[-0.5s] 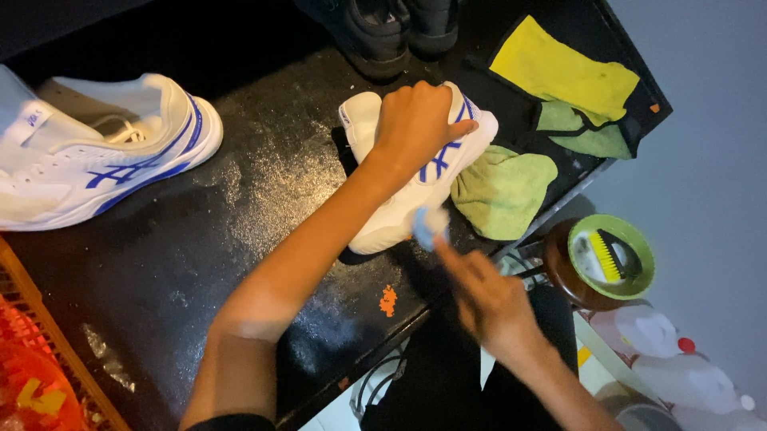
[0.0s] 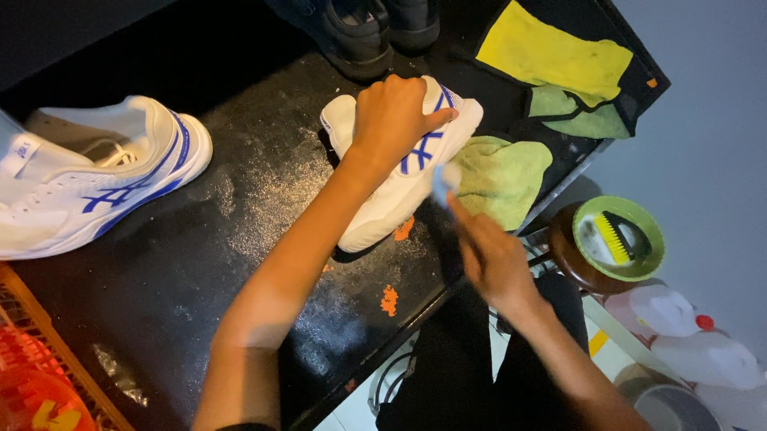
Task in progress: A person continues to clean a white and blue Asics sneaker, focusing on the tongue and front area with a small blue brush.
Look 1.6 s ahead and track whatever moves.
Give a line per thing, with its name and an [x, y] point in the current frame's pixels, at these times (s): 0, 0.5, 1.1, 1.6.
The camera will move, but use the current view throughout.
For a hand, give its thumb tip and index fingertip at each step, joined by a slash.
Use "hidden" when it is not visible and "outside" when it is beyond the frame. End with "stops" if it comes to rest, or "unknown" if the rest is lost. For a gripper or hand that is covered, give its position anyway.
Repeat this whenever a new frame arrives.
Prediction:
small blue brush: [445, 187] [434, 189] [485, 129] [440, 185]
left hand: [453, 114]/[412, 109] [449, 115]/[415, 107] [444, 109]/[422, 103] [440, 115]/[428, 108]
right hand: [462, 239]/[454, 197] [460, 240]/[442, 205] [500, 175]/[487, 143] [473, 228]/[450, 203]

